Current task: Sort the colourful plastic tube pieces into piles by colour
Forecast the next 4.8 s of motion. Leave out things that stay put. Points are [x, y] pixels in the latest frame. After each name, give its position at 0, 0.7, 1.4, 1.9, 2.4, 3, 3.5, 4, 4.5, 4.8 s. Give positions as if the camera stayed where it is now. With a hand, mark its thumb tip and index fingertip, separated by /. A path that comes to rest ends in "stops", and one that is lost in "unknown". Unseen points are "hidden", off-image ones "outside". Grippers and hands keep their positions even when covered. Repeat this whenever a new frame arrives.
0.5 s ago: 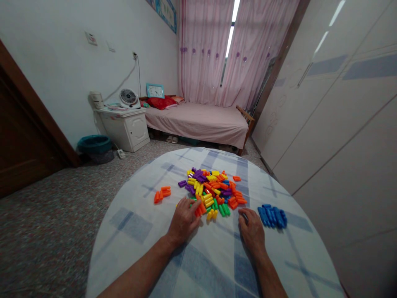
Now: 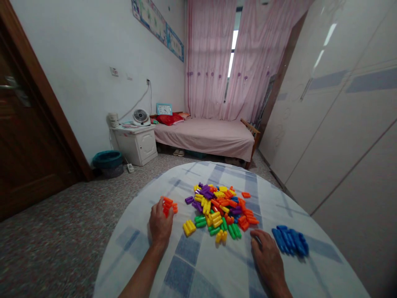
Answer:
orange triple tube piece: [189, 224] [166, 217] stops
left hand: [170, 207]/[164, 198] [183, 215]/[186, 206] [197, 225]/[199, 217] [200, 204]/[194, 200] [210, 215]/[211, 207] [207, 216]/[208, 206] [194, 204]/[196, 200] [197, 207]/[202, 201] [203, 214]/[202, 206] [205, 212]/[205, 204]

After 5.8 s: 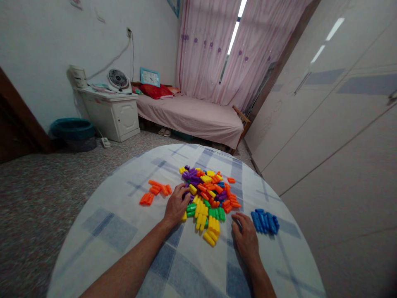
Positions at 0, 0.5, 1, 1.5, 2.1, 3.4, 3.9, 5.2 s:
right hand: [235, 223]/[232, 217] [235, 223]/[232, 217] [235, 223]/[232, 217] [234, 223]/[232, 217] [238, 206]/[238, 204] [229, 203]/[228, 199] stops

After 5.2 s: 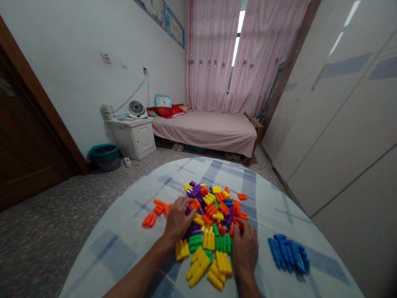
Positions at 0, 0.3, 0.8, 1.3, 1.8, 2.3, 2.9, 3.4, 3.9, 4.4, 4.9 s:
orange tube piece: [194, 204] [157, 200] [155, 202] [152, 203] stops
purple tube piece: hidden hidden hidden hidden hidden hidden [192, 190] [193, 188] [183, 178] [174, 181] [171, 181]
left hand: [192, 208]/[194, 203] [158, 204]/[158, 198] [165, 199]/[166, 192] [194, 196]/[195, 189] [192, 197]/[193, 192] [181, 189]/[180, 188] [175, 186]/[175, 184] [191, 194]/[192, 189] [180, 184]/[181, 179] [172, 184]/[173, 180] [193, 210]/[194, 200]

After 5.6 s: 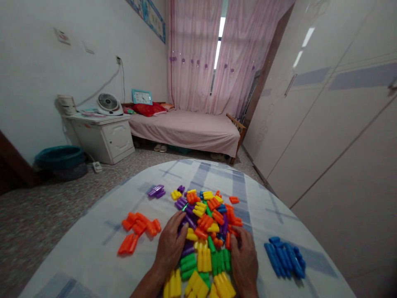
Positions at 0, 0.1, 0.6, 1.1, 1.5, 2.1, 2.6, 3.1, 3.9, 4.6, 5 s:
purple tube piece: [181, 204] [181, 204] [181, 204] [181, 204] [183, 202] [153, 199] stops
yellow tube piece: [176, 195] [176, 195] [176, 195] [176, 195] [176, 195] [176, 195] [179, 194] [180, 198] [168, 235] outside outside
left hand: [186, 224]/[187, 214] [185, 223]/[187, 214] [184, 223]/[187, 213] [180, 210]/[182, 200] [181, 206]/[183, 199] [150, 203]/[152, 195] [178, 200]/[180, 193] [179, 201]/[180, 197] [193, 205]/[194, 197] outside/[162, 278] [175, 295]/[181, 271]

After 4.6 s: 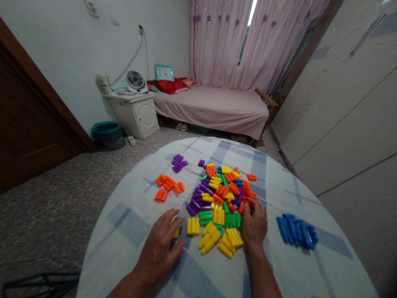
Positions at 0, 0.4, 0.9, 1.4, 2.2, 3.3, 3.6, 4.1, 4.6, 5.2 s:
yellow tube piece: [176, 231] [170, 230] [163, 228] stops
yellow triple tube piece: [193, 226] [194, 225] [173, 230] stops
yellow double tube piece: hidden hidden [211, 165] [211, 165] [211, 165] [211, 165] [211, 165] [210, 164] [177, 191] [172, 216]
left hand: [180, 238]/[186, 220] [195, 232]/[199, 219] [167, 227]/[167, 215] [175, 174]/[174, 158] [193, 168]/[198, 157] [203, 165]/[203, 165] [200, 162]/[203, 158] [208, 167]/[211, 166] [171, 192]/[179, 190] [186, 191]/[190, 189]

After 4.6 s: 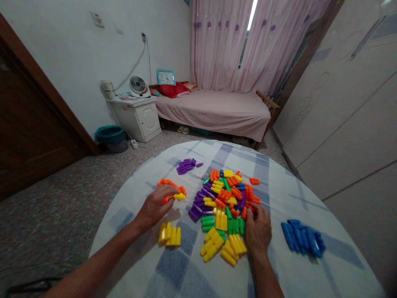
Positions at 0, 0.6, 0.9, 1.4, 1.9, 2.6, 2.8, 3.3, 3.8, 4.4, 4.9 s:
yellow double tube piece: [179, 196] [174, 222] stops
orange triple tube piece: [215, 175] [215, 175] [217, 173] [212, 165] [159, 183] [158, 188] stops
purple triple tube piece: [195, 214] [195, 214] [195, 214] [195, 214] [195, 214] [195, 214] [195, 214] [195, 214] [195, 214] [195, 211] [195, 171]
left hand: [173, 197]/[181, 194] [188, 196]/[192, 194] [220, 172]/[213, 170] [213, 169]/[210, 161] [163, 184]/[162, 178] [187, 201]/[190, 193] [182, 194]/[186, 192] [191, 158]/[188, 157] [196, 176]/[198, 171] [192, 217]/[200, 210] [195, 169]/[197, 167]

